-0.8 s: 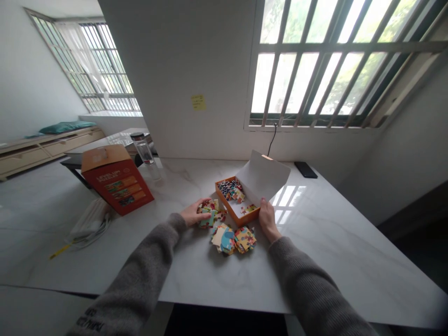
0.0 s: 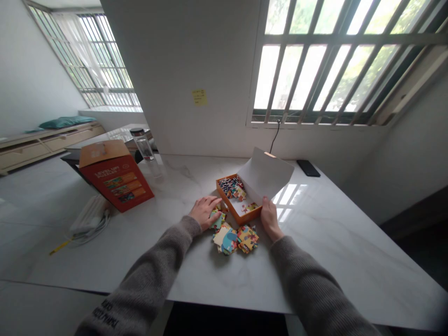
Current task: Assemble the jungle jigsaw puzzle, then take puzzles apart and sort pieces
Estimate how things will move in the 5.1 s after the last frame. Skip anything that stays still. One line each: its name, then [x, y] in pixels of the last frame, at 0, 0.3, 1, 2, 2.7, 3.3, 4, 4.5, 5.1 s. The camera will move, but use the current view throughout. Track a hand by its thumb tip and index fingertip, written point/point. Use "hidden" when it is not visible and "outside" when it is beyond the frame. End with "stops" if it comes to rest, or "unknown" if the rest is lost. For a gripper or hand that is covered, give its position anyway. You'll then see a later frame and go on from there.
orange puzzle box: [243, 199] [246, 198] [254, 193] [235, 199] stops
left hand: [220, 213]/[222, 200] [230, 199]/[234, 196] unknown

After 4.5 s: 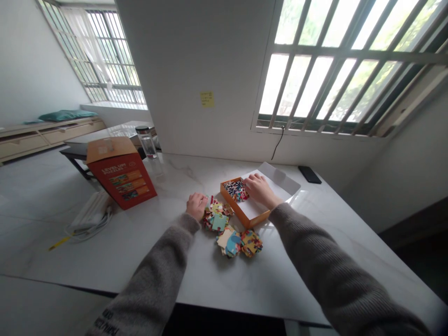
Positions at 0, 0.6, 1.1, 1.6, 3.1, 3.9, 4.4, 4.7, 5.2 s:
bunch of dark blue puzzle pieces: [235, 189] [235, 189] [235, 189] [235, 189] [234, 192] [243, 182] [205, 194] [187, 199] [184, 209]
left hand: [207, 198]/[207, 203] [207, 202]/[208, 197] [215, 201]/[213, 191] [208, 203]/[210, 198] [226, 188]/[229, 180] [246, 194]/[238, 165] unknown
right hand: [244, 188]/[241, 186] [248, 195]/[245, 188] [225, 197]/[227, 198] [257, 197]/[252, 196] [235, 199]/[229, 186] [240, 183]/[238, 176] [245, 174]/[240, 170] [247, 188]/[244, 186] [241, 188]/[236, 188]

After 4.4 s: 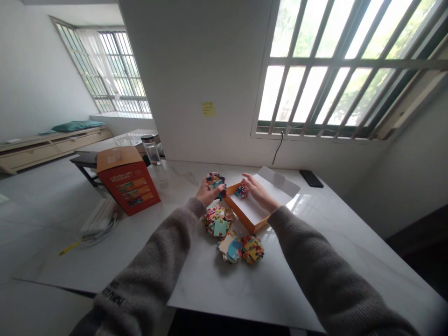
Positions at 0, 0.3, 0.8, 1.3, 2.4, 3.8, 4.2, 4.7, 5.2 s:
bunch of dark blue puzzle pieces: [207, 199] [189, 205] [187, 214] [185, 212] [183, 212] [189, 206] [189, 206] [193, 206] [189, 208]
right hand: [245, 180]/[240, 176] [248, 193]/[245, 191] [242, 193]/[237, 193] [240, 193]/[241, 193] [190, 208]/[183, 201] [238, 198]/[237, 195] [242, 195]/[240, 193] [240, 196]/[240, 194] [203, 195]/[201, 196]

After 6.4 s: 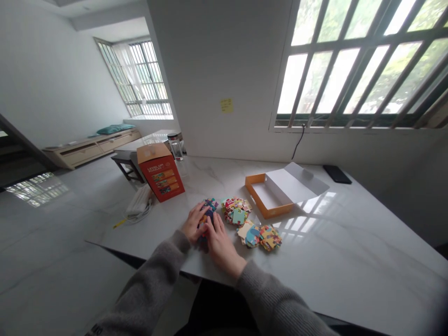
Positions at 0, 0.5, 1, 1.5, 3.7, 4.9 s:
orange puzzle box: [270, 194] [270, 194] [270, 194] [271, 192] [253, 188] [274, 187]
bunch of dark blue puzzle pieces: [209, 216] [209, 223] [213, 224] [213, 225] [223, 227] [223, 227]
left hand: [208, 225]/[210, 208] [214, 243]/[214, 216] [213, 241]/[215, 217] [213, 240]/[216, 217] [248, 187]/[245, 183] [225, 191]/[226, 189]
right hand: [210, 241]/[208, 217] [218, 238]/[207, 222] [303, 205]/[304, 207] [290, 198]/[291, 191] [273, 188]/[272, 173] [285, 202]/[277, 192]

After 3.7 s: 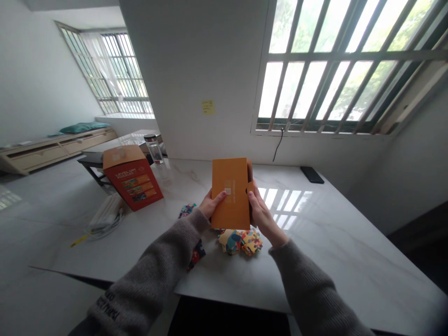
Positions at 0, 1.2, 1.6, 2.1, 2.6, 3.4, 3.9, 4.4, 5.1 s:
orange puzzle box: [231, 193] [254, 190] [233, 182] [220, 186] [230, 185] [223, 191] [227, 192] [229, 191] [294, 200]
left hand: [227, 191]/[225, 188] [203, 197]/[205, 194] [214, 187]/[208, 182] unknown
right hand: [251, 192]/[251, 176] [265, 204]/[257, 194] [249, 204]/[239, 191] [238, 213]/[246, 192] [250, 199]/[258, 188] [244, 209]/[231, 219] [251, 194]/[252, 176] [245, 211]/[252, 185] [287, 218]/[283, 212]

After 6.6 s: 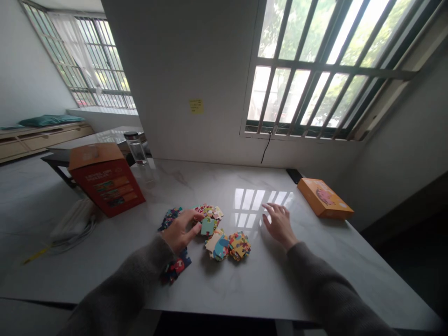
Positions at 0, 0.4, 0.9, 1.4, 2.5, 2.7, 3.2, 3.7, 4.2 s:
bunch of green, yellow and red puzzle pieces: [209, 219] [209, 219] [209, 219] [209, 219] [209, 219] [209, 219] [205, 220] [197, 218] [195, 214]
bunch of dark blue puzzle pieces: [175, 247] [174, 234] [169, 221] [167, 215] [164, 223] stops
bunch of cream and light blue puzzle pieces: [218, 245] [214, 248] [214, 249] [214, 249] [230, 249] [231, 246] [229, 241] [235, 233] [237, 231]
bunch of yellow patterned puzzle pieces: [239, 245] [239, 245] [239, 245] [230, 248] [249, 242] [252, 243] [261, 244] [261, 244] [257, 240]
left hand: [201, 225]/[204, 220] [194, 264]/[192, 233] [182, 236]/[184, 219] [175, 236]/[179, 229] [227, 267]/[235, 245] [226, 263]/[234, 239] [217, 239]/[223, 225] [227, 232]/[231, 219] [225, 220]/[228, 211]
right hand: [266, 214]/[263, 206] [213, 258]/[206, 242] [213, 258]/[202, 242] [227, 243]/[222, 226] [249, 245]/[244, 230] [250, 245]/[243, 226] [225, 252]/[223, 239] [231, 238]/[230, 221] [257, 240]/[257, 221]

